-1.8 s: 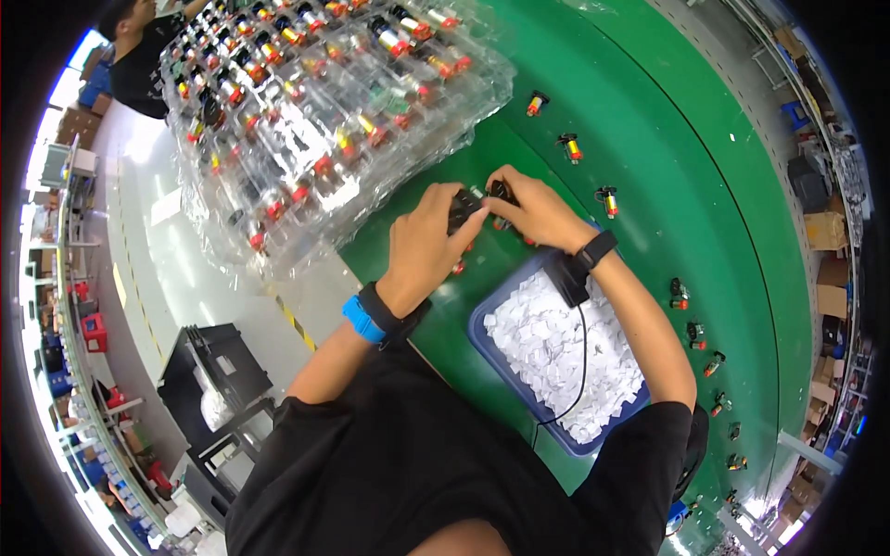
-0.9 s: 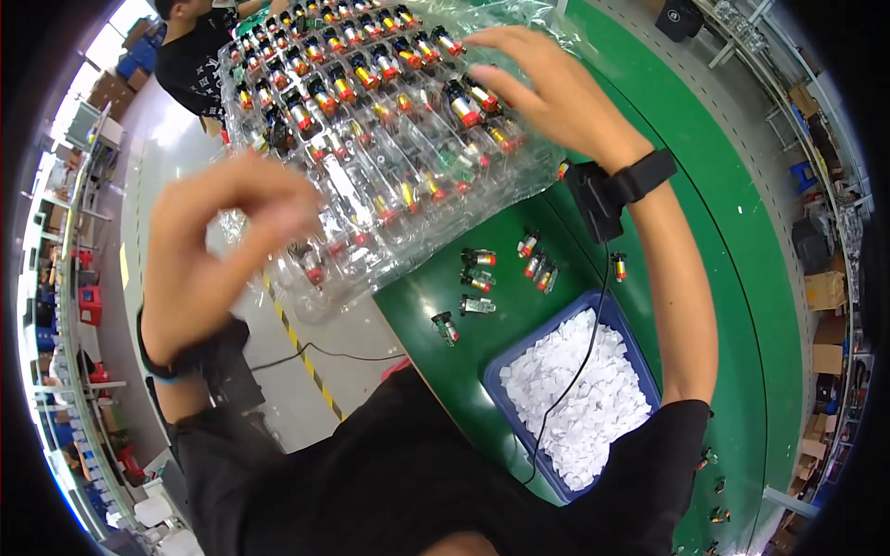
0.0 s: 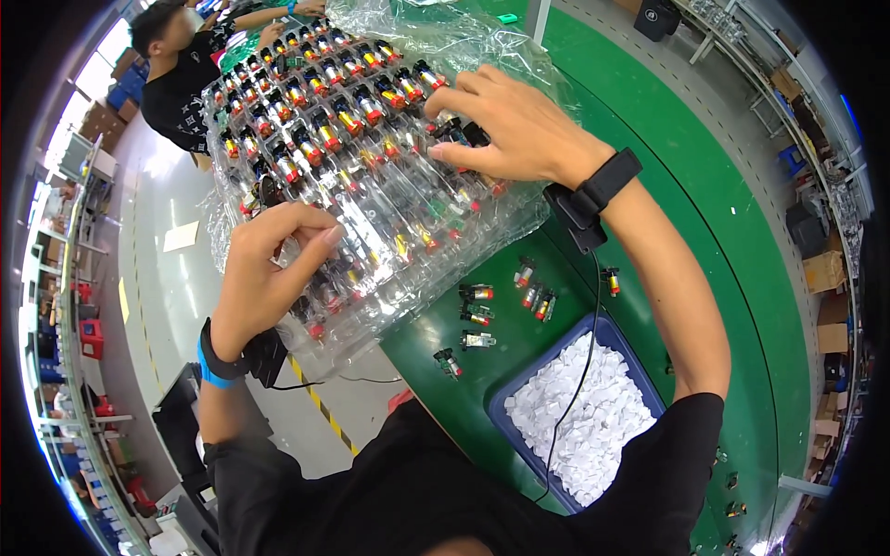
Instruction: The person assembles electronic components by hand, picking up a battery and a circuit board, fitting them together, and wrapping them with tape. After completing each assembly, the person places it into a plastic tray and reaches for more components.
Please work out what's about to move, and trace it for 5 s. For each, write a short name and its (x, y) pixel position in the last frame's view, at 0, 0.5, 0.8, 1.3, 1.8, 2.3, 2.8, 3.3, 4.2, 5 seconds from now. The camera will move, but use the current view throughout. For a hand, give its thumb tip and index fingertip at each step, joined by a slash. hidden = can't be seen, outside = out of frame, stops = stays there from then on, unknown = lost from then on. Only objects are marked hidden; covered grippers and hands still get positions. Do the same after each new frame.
handful of battery modules: (460, 138) (459, 139) (468, 141) (579, 251) (527, 294) (533, 324) (533, 324) (533, 324) (533, 324) hidden
handful of battery modules: hidden hidden hidden hidden hidden (277, 158) (276, 161) (273, 167) (291, 452) (456, 304)
handful of battery modules: hidden hidden hidden hidden hidden (330, 128) (309, 132) (307, 132) (322, 135) (515, 308)
left hand: (330, 234)/(328, 233) (330, 236)/(329, 235) (324, 237)/(324, 239) (314, 233)/(315, 238) (292, 217)/(297, 222) (271, 155)/(257, 133) (298, 164)/(276, 126) (303, 171)/(271, 145) (300, 483)/(275, 405) (467, 310)/(457, 278)
right hand: (439, 154)/(445, 115) (433, 160)/(444, 121) (443, 151)/(464, 119) (539, 224)/(567, 207) (517, 316)/(532, 294) (359, 153)/(349, 127) (306, 138)/(300, 111) (306, 145)/(312, 121) (297, 149)/(325, 113) (488, 327)/(503, 290)

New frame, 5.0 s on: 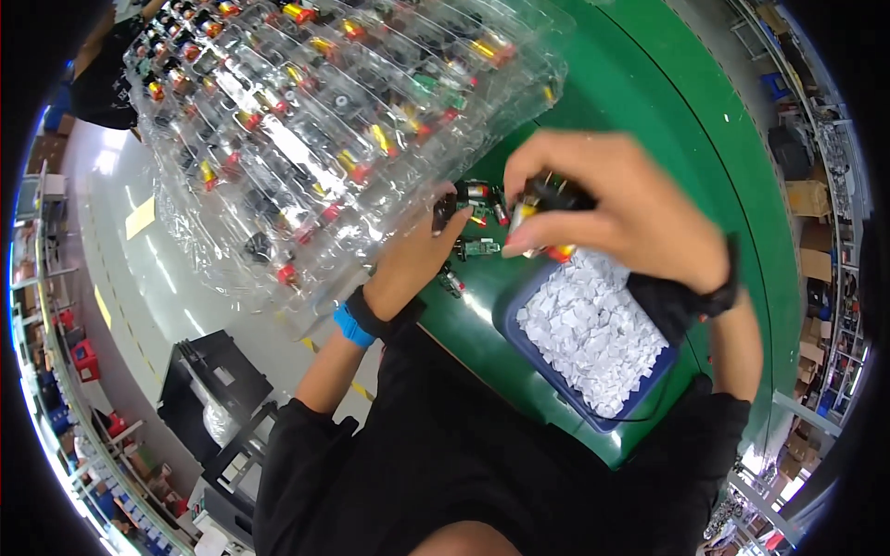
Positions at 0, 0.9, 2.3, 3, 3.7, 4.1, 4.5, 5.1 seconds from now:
handful of battery modules: (548, 208) (536, 255) (536, 255) (536, 255) hidden hidden hidden hidden
handful of battery modules: hidden outside outside outside (330, 8) (344, 45) (323, 35) (506, 227)
handful of battery modules: hidden outside outside outside (552, 251) (539, 224) (549, 224) (549, 224)
left hand: (465, 217)/(448, 181) outside outside outside (330, 2)/outside (320, 52)/(353, 16) (279, 63)/(318, 14) (498, 242)/(507, 213)
right hand: (516, 235)/(527, 186) outside outside outside (550, 266)/(542, 232) (531, 239)/(524, 202) (566, 234)/(563, 194) (600, 222)/(596, 187)

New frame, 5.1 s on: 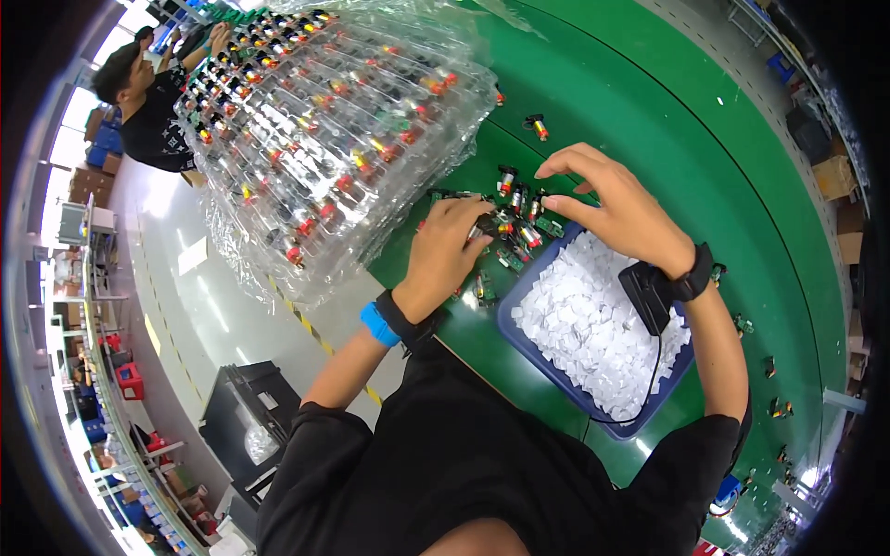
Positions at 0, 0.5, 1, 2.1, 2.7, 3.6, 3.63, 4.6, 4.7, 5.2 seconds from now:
handful of battery modules: (489, 228) (461, 239) hidden hidden hidden hidden hidden hidden hidden hidden
handful of battery modules: hidden (217, 113) (235, 101) (234, 103) (239, 102) (240, 100) (241, 100) (207, 93) (188, 108) (452, 272)
handful of battery modules: hidden (273, 48) (275, 65) (287, 58) (282, 58) (291, 55) (292, 56) (293, 28) (319, 39) (527, 229)
left hand: (487, 244)/(490, 216) (209, 93)/(211, 91) (249, 99)/(235, 92) (243, 96)/(239, 94) (255, 98)/(239, 98) (254, 99)/(234, 93) (254, 99)/(235, 93) (218, 94)/(209, 82) (198, 113)/(190, 101) (467, 283)/(461, 251)
right hand: (556, 203)/(549, 175) (276, 45)/(273, 24) (258, 74)/(268, 54) (265, 73)/(280, 46) (264, 84)/(285, 58) (273, 82)/(296, 65) (275, 83)/(296, 65) (258, 35)/(290, 33) (280, 48)/(318, 45) (509, 236)/(528, 217)

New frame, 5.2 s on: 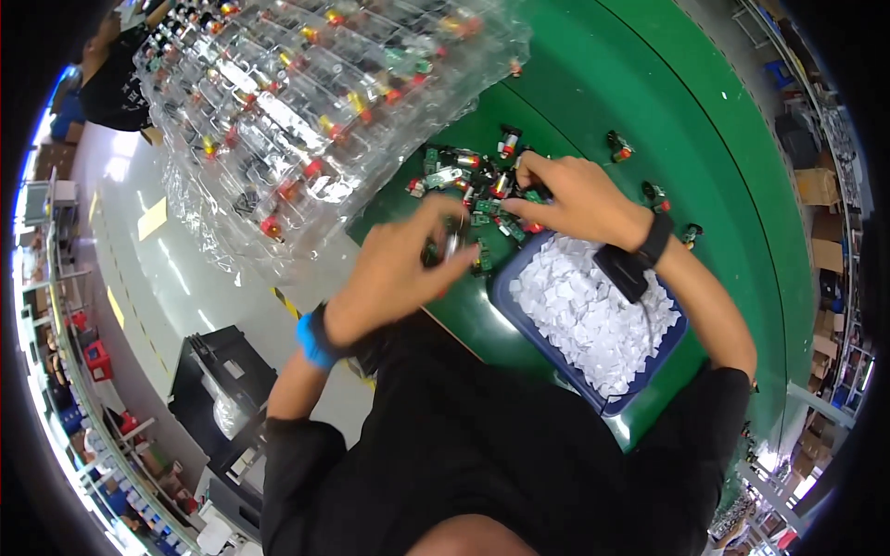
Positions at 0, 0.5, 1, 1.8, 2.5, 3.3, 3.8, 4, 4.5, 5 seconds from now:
battery and circuit board assembly: (655, 196) (655, 196) (655, 196) (655, 196) (655, 196) (655, 196) (655, 196) (655, 196) (655, 196) (641, 249)
handful of battery modules: (445, 245) (471, 171) hidden hidden hidden hidden hidden hidden hidden hidden
handful of battery modules: (531, 199) (518, 171) hidden hidden hidden hidden hidden hidden hidden hidden
handful of battery modules: hidden hidden hidden (228, 16) (226, 25) (226, 14) (155, 241) (356, 343) (482, 148) (497, 141)
handful of battery modules: hidden hidden hidden outside outside outside outside (580, 204) (546, 216) (552, 212)
left hand: (465, 260)/(459, 222) (482, 197)/(475, 158) outside (238, 13)/(223, 7) (219, 6)/(222, 2) outside (143, 234)/(130, 175) (375, 362)/(373, 305) (491, 153)/(486, 120) (542, 222)/(555, 186)
right hand: (512, 207)/(532, 185) (516, 188)/(519, 156) outside outside outside outside outside (560, 214)/(570, 204) (534, 230)/(546, 209) (581, 123)/(604, 127)

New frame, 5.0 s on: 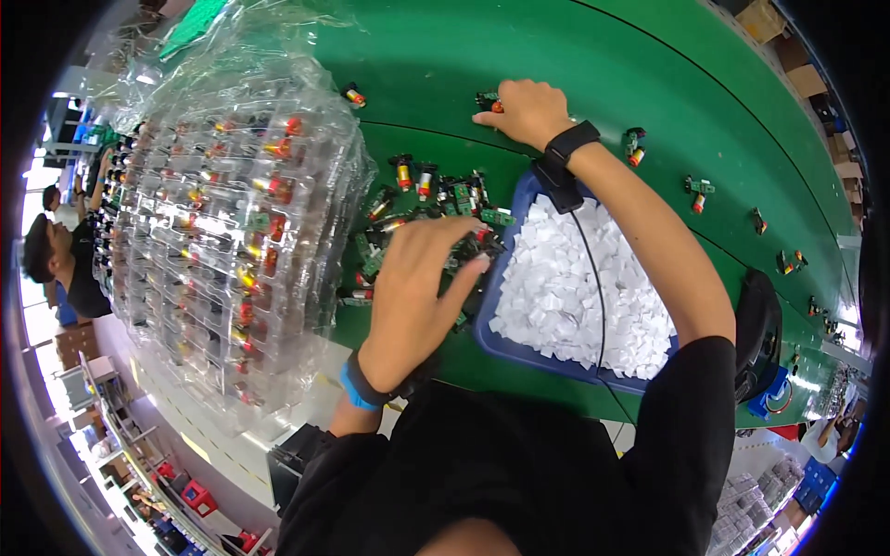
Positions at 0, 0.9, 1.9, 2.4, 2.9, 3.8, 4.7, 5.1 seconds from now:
battery and circuit board assembly: (585, 204) (600, 319) (575, 294) (592, 289) (589, 292) (594, 309) (595, 292) (592, 291)
left hand: (474, 258)/(466, 217) (588, 353)/(602, 321) (570, 306)/(570, 293) (578, 305)/(588, 287) (574, 306)/(581, 287) (571, 327)/(575, 295) (580, 307)/(593, 279) (575, 319)/(589, 290)
right hand: (488, 111)/(514, 99) (608, 379)/(629, 351) (589, 323)/(599, 308) (601, 311)/(615, 292) (613, 313)/(626, 298) (603, 333)/(616, 308) (609, 319)/(615, 302) (608, 315)/(618, 295)

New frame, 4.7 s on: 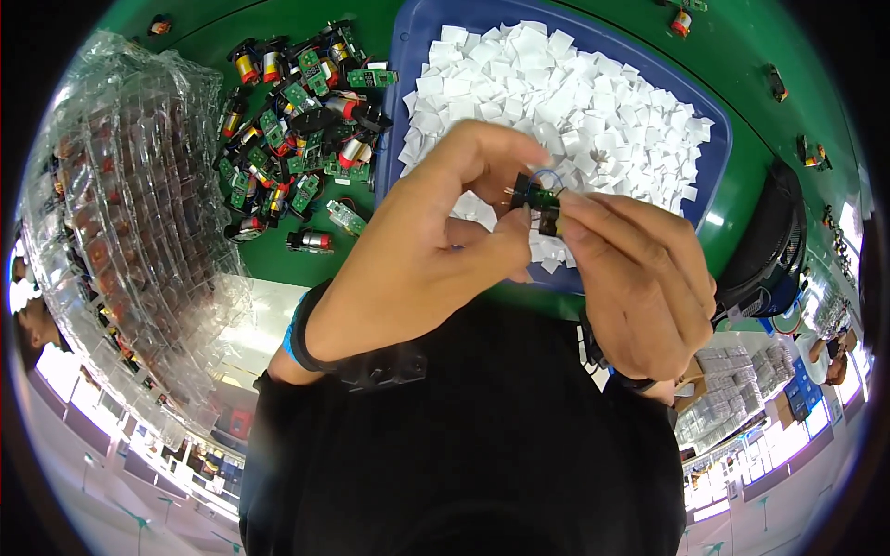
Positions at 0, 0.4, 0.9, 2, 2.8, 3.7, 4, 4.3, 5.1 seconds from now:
battery and circuit board assembly: (537, 203) (532, 200) (533, 208) (534, 221) (539, 216) outside outside outside outside
battery and circuit board assembly: outside outside outside outside outside outside outside outside (529, 170)
left hand: (520, 217)/(543, 163) (514, 233)/(540, 180) (523, 234)/(551, 177) (516, 245)/(531, 173) (527, 240)/(546, 178) outside outside outside (538, 203)/(540, 168)
right hand: (573, 235)/(581, 218) (573, 224)/(588, 202) (582, 236)/(585, 213) (544, 250)/(571, 218) (553, 240)/(555, 226) (585, 217)/(611, 177) (592, 222)/(609, 196) (607, 201)/(625, 163) (569, 209)/(583, 188)

